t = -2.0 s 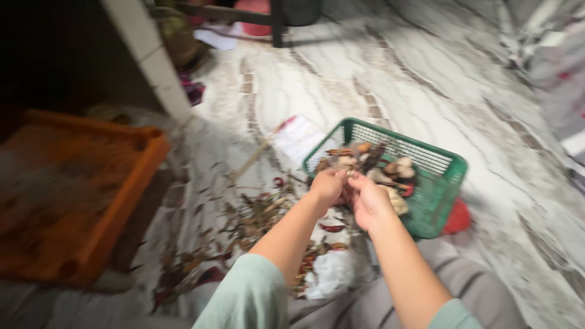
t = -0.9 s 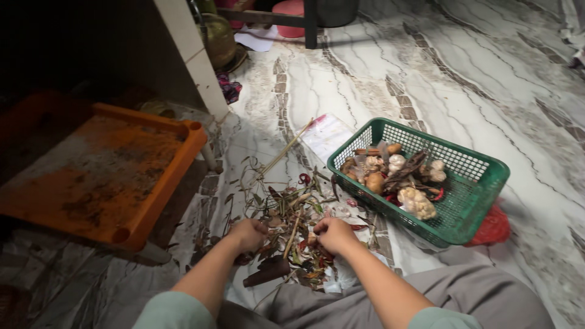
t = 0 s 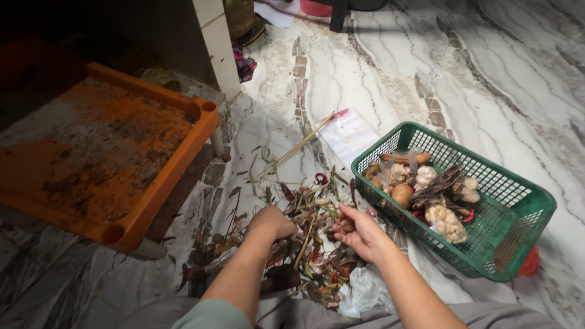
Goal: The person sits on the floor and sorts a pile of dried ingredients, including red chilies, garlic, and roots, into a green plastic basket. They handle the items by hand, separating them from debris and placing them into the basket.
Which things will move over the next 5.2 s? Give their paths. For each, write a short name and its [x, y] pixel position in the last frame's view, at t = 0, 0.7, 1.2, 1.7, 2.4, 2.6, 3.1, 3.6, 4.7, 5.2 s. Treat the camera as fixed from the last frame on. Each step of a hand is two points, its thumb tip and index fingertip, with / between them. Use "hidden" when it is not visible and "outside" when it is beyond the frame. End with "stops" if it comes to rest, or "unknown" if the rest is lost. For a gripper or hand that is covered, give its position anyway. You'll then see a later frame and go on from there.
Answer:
crumpled white plastic bag: [364, 292] [364, 292] [364, 292] [364, 292] [364, 292] [364, 292] [364, 292] [357, 282] [361, 245] [365, 243]
short pale dried stalk: [315, 204] [305, 215] [358, 193] [323, 191] [367, 176] [363, 188] [396, 191] [433, 195] stops
left hand: [292, 232]/[279, 225] [299, 220]/[294, 207] [281, 193]/[273, 195] [309, 193]/[320, 194] [298, 213]/[278, 188] [346, 190]/[345, 193] [394, 176]/[388, 172] [278, 280]/[284, 221] [308, 259]/[310, 208] [305, 230]/[309, 211]
right hand: [344, 207]/[342, 217] [309, 225]/[313, 215] [352, 192]/[347, 191] [323, 201]/[316, 207] [361, 188]/[354, 187] [362, 196]/[354, 194] [432, 170]/[414, 175] [344, 268]/[345, 253] [356, 241]/[351, 208] [346, 233]/[344, 216]

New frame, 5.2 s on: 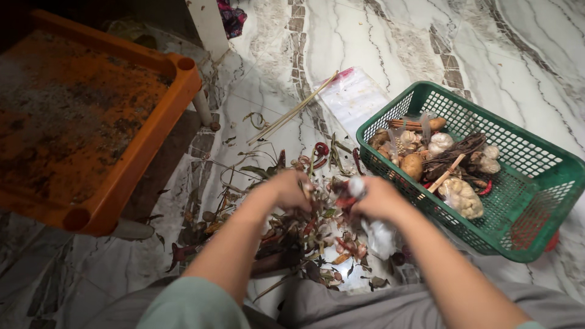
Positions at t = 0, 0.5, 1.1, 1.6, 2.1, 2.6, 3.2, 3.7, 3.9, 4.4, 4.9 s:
crumpled white plastic bag: [375, 227] [395, 204] [420, 234] [365, 238] stops
dried red chili: [346, 201] [371, 166] [378, 213] [347, 217] hidden hidden hidden hidden hidden hidden hidden
bunch of dark dried chilies: hidden hidden hidden [358, 156] [358, 156] [353, 169] [365, 187] [386, 181] [370, 188] [373, 184] [385, 181]
clump of dried leaves and peels: [306, 224] [317, 195] [325, 166] stops
left hand: [306, 210]/[311, 189] [311, 173]/[297, 183] [289, 204]/[307, 167] [286, 188]/[289, 187] [298, 174]/[305, 169] [295, 181]/[304, 180] [325, 199]/[328, 190] [332, 210]/[340, 196] [316, 186]/[317, 183] [343, 189]/[348, 190] [325, 208]/[339, 184]
right hand: [352, 213]/[349, 194] [365, 177]/[363, 178] [386, 227]/[369, 201] [377, 212]/[370, 172] [383, 187]/[381, 157] [366, 193]/[357, 176] [361, 177]/[362, 168] [345, 202]/[345, 193] [359, 179]/[365, 182] [362, 175]/[352, 170] [345, 214]/[352, 206]

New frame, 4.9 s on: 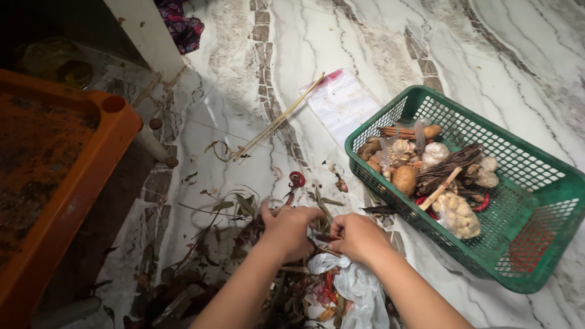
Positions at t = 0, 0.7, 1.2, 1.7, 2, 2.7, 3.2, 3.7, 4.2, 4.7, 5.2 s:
crumpled white plastic bag: [355, 286] [355, 286] [355, 286] [348, 308] [338, 293] [304, 238] [286, 226] stops
bunch of dark dried chilies: [373, 211] [410, 277] [374, 253] [371, 249] [370, 247] [368, 243] hidden hidden hidden hidden [455, 239]
thin tan stick: [294, 269] [294, 269] [289, 243] [285, 220] [282, 205] [280, 188] stops
left hand: [308, 247]/[322, 217] [242, 247]/[242, 243] [296, 296]/[319, 280] [283, 251]/[298, 223] [280, 270]/[307, 264] [269, 283]/[288, 240] [285, 281]/[288, 255] [294, 270]/[290, 240] [295, 265]/[285, 242] [329, 288]/[333, 257] [418, 240]/[422, 198]
right hand: [332, 248]/[339, 237] [393, 240]/[372, 234] [360, 234]/[353, 227] [341, 284]/[334, 274] [354, 297]/[337, 263] [361, 233]/[358, 212] [373, 278]/[372, 281] [387, 312]/[392, 304] [398, 286]/[403, 277] [376, 325]/[386, 319] [430, 199]/[446, 201]

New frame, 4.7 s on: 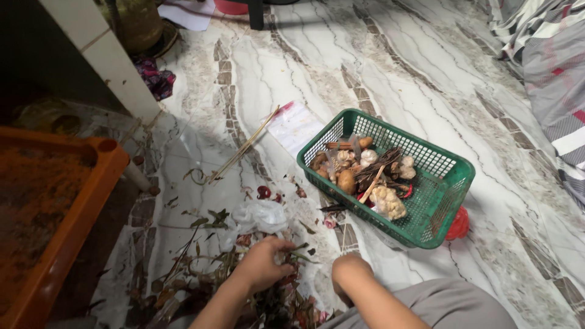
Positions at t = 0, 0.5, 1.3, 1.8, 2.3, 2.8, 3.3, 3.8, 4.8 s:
crumpled white plastic bag: [259, 218] [259, 218] [259, 218] [259, 218] [259, 218] [259, 218] [236, 229] [237, 224] [178, 188]
clump of dried leaves and peels: [265, 288] [265, 288] [265, 288] [265, 288] [265, 288] [265, 288] [265, 288] [265, 288] [248, 239]
left hand: [291, 272]/[293, 248] [350, 220]/[349, 188] [303, 216]/[303, 174] [269, 287]/[274, 242] [251, 260]/[250, 234] [255, 261]/[240, 239] [262, 248]/[241, 248] [261, 247]/[251, 244] [232, 213]/[205, 177]
right hand: [338, 303]/[347, 297] [356, 188]/[368, 188] [320, 194]/[315, 177] [287, 261]/[283, 219] [332, 218]/[324, 197] [290, 226]/[299, 225] [294, 215]/[291, 218] [297, 216]/[292, 213] [307, 193]/[306, 182]

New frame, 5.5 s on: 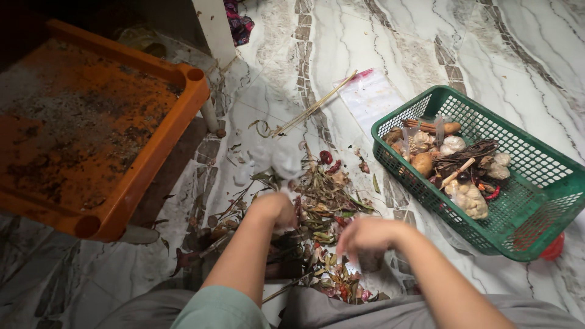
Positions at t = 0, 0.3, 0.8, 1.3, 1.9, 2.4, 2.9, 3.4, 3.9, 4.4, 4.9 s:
clump of dried leaves and peels: [327, 201] [327, 201] [327, 201] [325, 200] [324, 196] [341, 203] [341, 203] [332, 212] [331, 199] [319, 212] [319, 212]
flat brown bark strip: hidden hidden hidden [294, 244] [329, 214] [364, 186] [430, 152] [446, 164] stops
dark brown bark roll: [283, 271] [283, 271] [283, 271] [283, 271] [283, 271] [283, 271] [283, 271] [283, 271] [283, 271] [283, 271] [270, 278]
left hand: [287, 227]/[295, 226] [281, 218]/[296, 215] [283, 210]/[292, 207] [295, 230]/[291, 215] [300, 232]/[299, 218] [336, 194]/[341, 172] [316, 213]/[329, 177] [322, 220]/[326, 201] [319, 193]/[320, 189] [254, 216]/[254, 214] [239, 198]/[238, 195]
right hand: [351, 253]/[334, 255] [349, 235]/[339, 236] [359, 273]/[343, 277] [359, 217]/[355, 214] [340, 207]/[343, 196] [355, 190]/[356, 184] [454, 157]/[482, 135] [342, 239]/[333, 198] [338, 212]/[337, 181] [321, 224]/[309, 203] [285, 289]/[282, 266]

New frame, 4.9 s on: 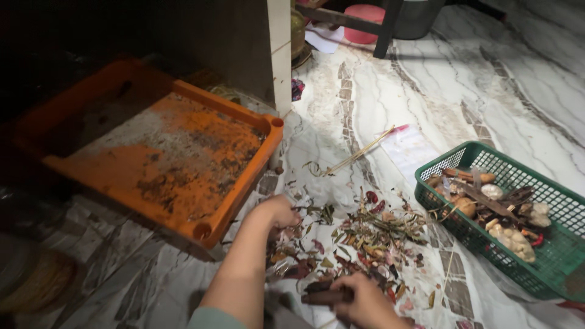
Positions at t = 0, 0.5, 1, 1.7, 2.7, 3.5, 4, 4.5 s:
long dark red packet: [288, 271] [298, 267] [341, 262] [356, 255] [481, 193] [463, 189] stops
dark brown bark roll: [327, 296] [331, 304] [335, 314] stops
left hand: [299, 222]/[297, 219] [299, 229]/[301, 229] [333, 226]/[337, 219] [344, 238]/[335, 246] [491, 208]/[477, 190] [338, 237]/[330, 217] [333, 280]/[327, 277] [345, 268]/[350, 263]
right hand: [340, 309]/[335, 287] [306, 280]/[302, 274] [348, 286]/[358, 280] [368, 265]/[367, 274] [501, 211]/[503, 202] [380, 293]/[382, 282] [390, 243]/[386, 250] [395, 291]/[405, 291]

